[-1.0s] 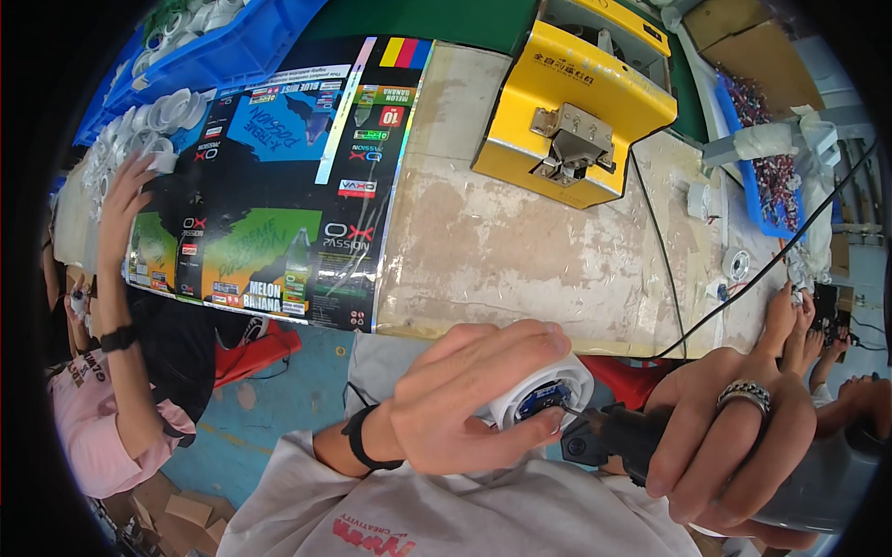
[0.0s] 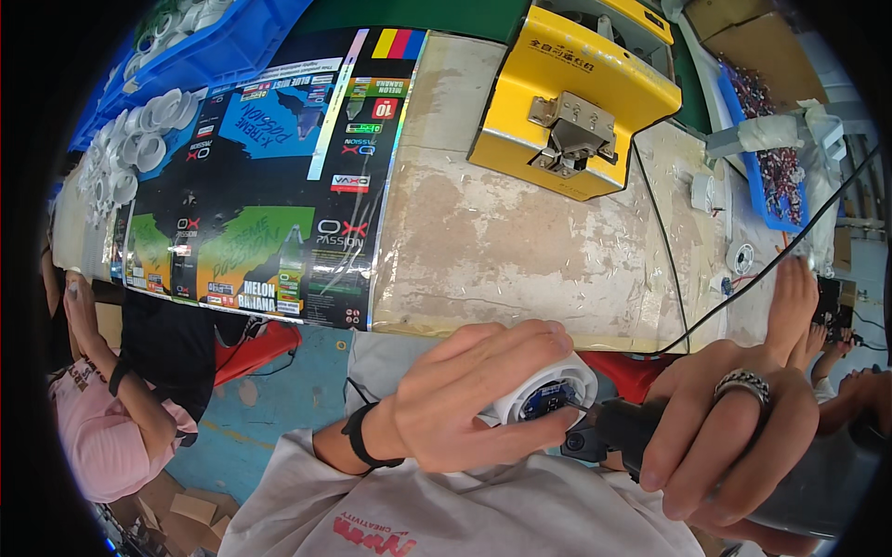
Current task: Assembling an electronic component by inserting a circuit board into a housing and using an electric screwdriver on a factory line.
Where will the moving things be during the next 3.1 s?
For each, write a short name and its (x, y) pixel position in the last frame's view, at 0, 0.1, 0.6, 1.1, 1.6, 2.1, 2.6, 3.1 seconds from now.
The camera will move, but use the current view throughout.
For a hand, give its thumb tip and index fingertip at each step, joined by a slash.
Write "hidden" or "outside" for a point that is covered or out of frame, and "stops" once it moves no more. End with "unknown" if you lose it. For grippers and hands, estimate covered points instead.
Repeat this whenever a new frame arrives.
white round housing with blue circuit board: (549, 397) (550, 397) (530, 408) (540, 408) (539, 411) (530, 407) (531, 398) (537, 382)
black electric screwdriver: (711, 457) (713, 454) (686, 481) (691, 474) (692, 473) (684, 471) (674, 460) (707, 437)
left hand: (546, 418)/(567, 405) (543, 420)/(566, 407) (543, 440)/(555, 419) (538, 436)/(543, 417) (543, 437)/(551, 411) (542, 435)/(551, 415) (546, 431)/(543, 401) (549, 425)/(542, 387)
right hand: (737, 555)/(725, 495) (755, 556)/(748, 492) (726, 556)/(725, 525) (689, 545)/(681, 514) (743, 529)/(734, 506) outside/(694, 535) (684, 527)/(693, 500) outside/(850, 416)

